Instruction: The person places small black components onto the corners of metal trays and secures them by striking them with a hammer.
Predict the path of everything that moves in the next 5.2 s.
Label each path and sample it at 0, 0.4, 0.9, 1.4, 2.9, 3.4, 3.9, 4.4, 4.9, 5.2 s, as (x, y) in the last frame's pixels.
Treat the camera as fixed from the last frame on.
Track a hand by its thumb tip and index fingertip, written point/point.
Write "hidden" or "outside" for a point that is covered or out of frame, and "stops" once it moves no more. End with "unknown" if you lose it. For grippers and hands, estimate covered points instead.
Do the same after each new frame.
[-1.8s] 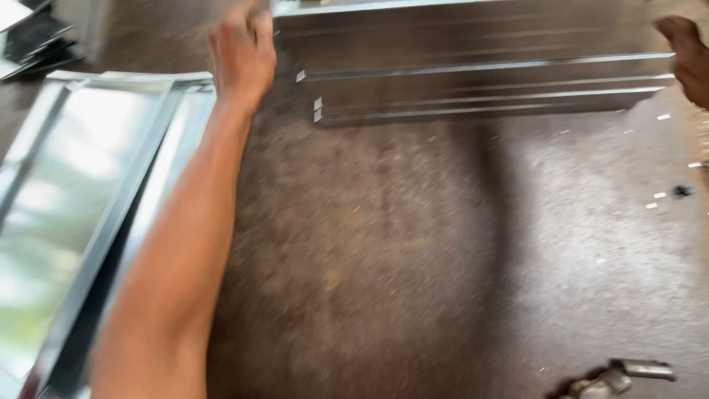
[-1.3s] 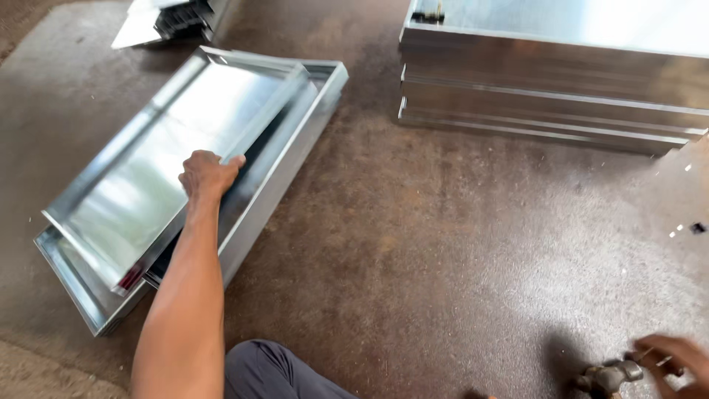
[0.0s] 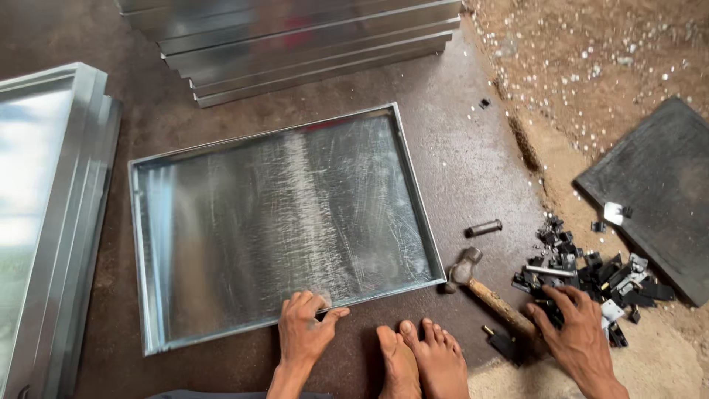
shallow metal tray: (282, 227) (271, 253) (276, 238) (280, 226) stops
wooden-handled hammer: (493, 301) (504, 298) (449, 236) (432, 135) (497, 280) stops
black latch with brass pin: hidden hidden hidden hidden hidden (477, 305) (396, 253) (377, 246) (374, 164) (378, 145)
left hand: (347, 311)/(327, 308) (334, 299)/(319, 306) (356, 121)/(346, 129) (366, 123)/(343, 129) (454, 288)/(444, 289) (492, 306)/(490, 297) (396, 263)/(403, 245) (367, 254)/(368, 236) (360, 176)/(367, 166) (366, 151)/(372, 145)
right hand: (531, 310)/(546, 288) (504, 324)/(525, 302) (484, 239)/(459, 229) (441, 161)/(438, 162) (561, 304)/(563, 297) (579, 317)/(572, 303) (555, 221)/(557, 213) (538, 190)/(535, 186) (468, 196)/(460, 190) (419, 135)/(413, 130)

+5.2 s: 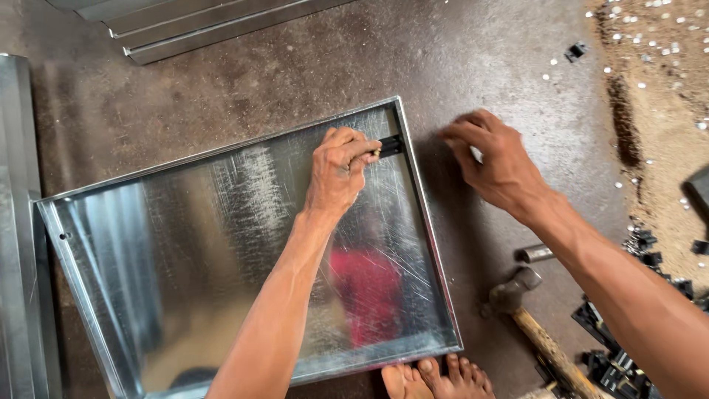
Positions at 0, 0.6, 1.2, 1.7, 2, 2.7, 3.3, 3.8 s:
wooden-handled hammer: (543, 341) (543, 341) (534, 345) (524, 251) (474, 177) (460, 169) (466, 169) (697, 181)
black latch with brass pin: (387, 146) (384, 130) (405, 140) (398, 145) (396, 142) (395, 142) (398, 144) (404, 144)
left hand: (368, 152)/(378, 144) (383, 151)/(377, 135) (398, 155)/(391, 140) (394, 154)/(390, 141) (389, 150)/(387, 145) (389, 150)/(386, 150) (390, 148)/(387, 144) (448, 210)/(448, 198)
right hand: (452, 143)/(443, 132) (410, 156)/(420, 150) (528, 367)/(555, 344) (533, 318)/(540, 292) (486, 224)/(494, 240) (479, 212)/(494, 232) (485, 213)/(496, 235) (668, 254)/(642, 280)

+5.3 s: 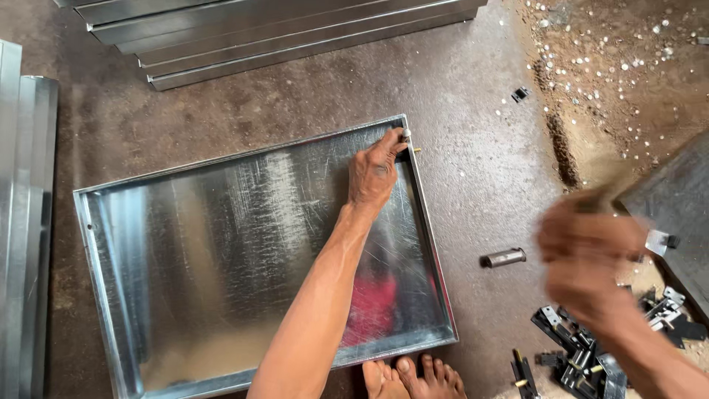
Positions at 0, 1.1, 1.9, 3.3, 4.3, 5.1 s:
shallow metal tray: (266, 260) (266, 260) (266, 260) (266, 260) (224, 296) (271, 259)
wooden-handled hammer: (593, 199) (551, 222) (466, 174) (551, 315) stops
black latch with brass pin: (401, 154) (401, 154) (401, 154) (393, 147) (396, 179) (391, 152)
thin silver punch rod: (405, 135) (536, 183) stops
thick dark cylindrical punch: (503, 258) (490, 211) (403, 137) (552, 189) stops
left hand: (397, 148)/(402, 132) (494, 225)/(489, 211) (392, 142)/(402, 123) (387, 155)/(382, 139) (298, 352)/(286, 371) (365, 337)/(352, 340)
right hand: (561, 219)/(545, 237) (563, 258)/(574, 295) (507, 222)/(504, 235) (583, 222)/(586, 216) (430, 222)/(435, 204) (568, 347)/(588, 341)

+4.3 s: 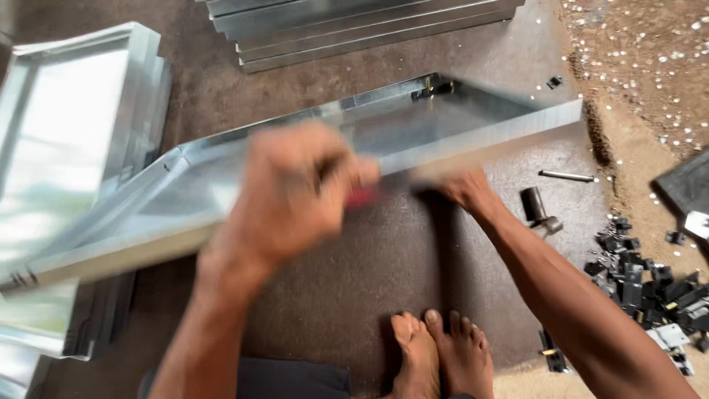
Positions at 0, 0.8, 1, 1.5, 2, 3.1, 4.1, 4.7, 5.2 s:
shallow metal tray: (299, 172) (318, 204) (318, 204) (318, 210) (317, 210) (321, 212) (319, 204) (309, 217) (379, 182)
wooden-handled hammer: (551, 231) (565, 259) (552, 204) (468, 166) (475, 159) (507, 126) (462, 158) (540, 221) (539, 244)
black latch with brass pin: (432, 90) (426, 117) (426, 117) (426, 117) (426, 117) (426, 117) (426, 117) (426, 117) (487, 113)
left hand: (359, 175)/(349, 191) (396, 263)/(384, 268) (390, 140)/(382, 134) (421, 121)/(405, 99) (418, 125)/(402, 105) (419, 125)/(401, 95) (419, 120)/(398, 76) (413, 132)/(395, 119) (452, 273)/(436, 252)
right hand: (457, 178)/(462, 165) (586, 298)/(607, 297) (566, 261)/(572, 250) (492, 214)/(500, 236) (496, 213)/(501, 235) (517, 198)/(512, 220) (497, 202)/(485, 205) (554, 265)/(569, 270) (534, 275)/(541, 265)

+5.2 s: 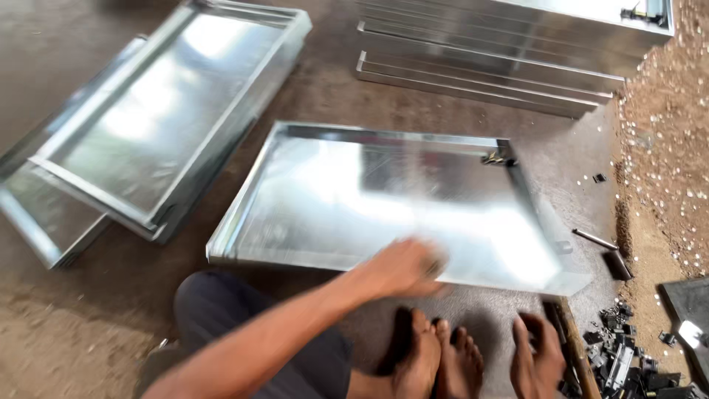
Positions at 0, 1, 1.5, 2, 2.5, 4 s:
shallow metal tray: (393, 205) (324, 205) (331, 186) stops
black latch with brass pin: (497, 161) (186, 258) (222, 237) stops
black latch with brass pin: hidden hidden (590, 332) (600, 323) (389, 243) (432, 251)
left hand: (448, 294)/(435, 274) (292, 295)/(301, 290) (401, 285)/(385, 280) (515, 317)/(512, 285) (377, 244)/(381, 226) (425, 259)/(424, 242)
right hand: (519, 313)/(525, 306) (396, 289)/(390, 275) (576, 321)/(585, 312) (612, 338)/(600, 336) (594, 265)/(594, 264) (455, 260)/(457, 253)

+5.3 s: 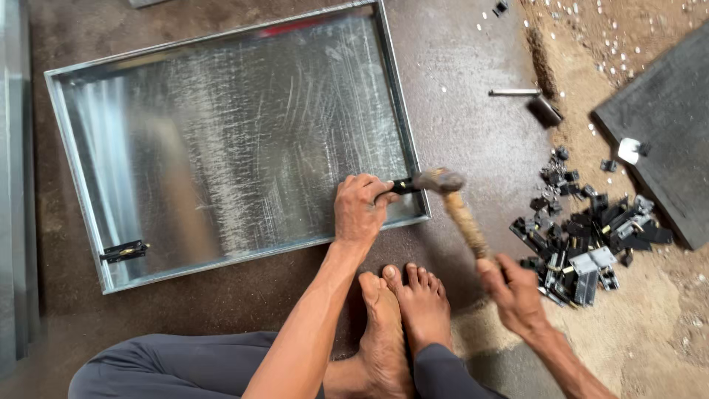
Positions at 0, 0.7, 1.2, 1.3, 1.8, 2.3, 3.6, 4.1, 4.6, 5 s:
wooden-handled hammer: (465, 222) (462, 215) (509, 263) (511, 262) (500, 226) (495, 219) (526, 268) (486, 233) (461, 220) (465, 214)
thin silver punch rod: (515, 92) (515, 92) (536, 97) (502, 92) (413, 167) (413, 185) (544, 159) stops
thick dark cylindrical punch: (545, 111) (545, 111) (545, 111) (545, 111) (545, 111) (545, 111) (516, 105) (406, 164) (406, 176) (414, 166)
left hand: (397, 194)/(391, 184) (396, 193)/(394, 184) (517, 89)/(518, 91) (502, 100)/(509, 92) (403, 178)/(413, 158) (396, 182)/(413, 169) (509, 123)/(511, 108) (394, 168)/(408, 153) (394, 170)/(411, 156) (404, 166)/(412, 154)
right hand: (486, 263)/(485, 273) (472, 257)/(481, 272) (514, 304)/(511, 315) (518, 305)/(515, 317) (515, 279)/(505, 297) (508, 276)/(503, 294) (535, 310)/(529, 320) (500, 281)/(495, 304) (487, 270)/(485, 277) (486, 262)/(489, 274)

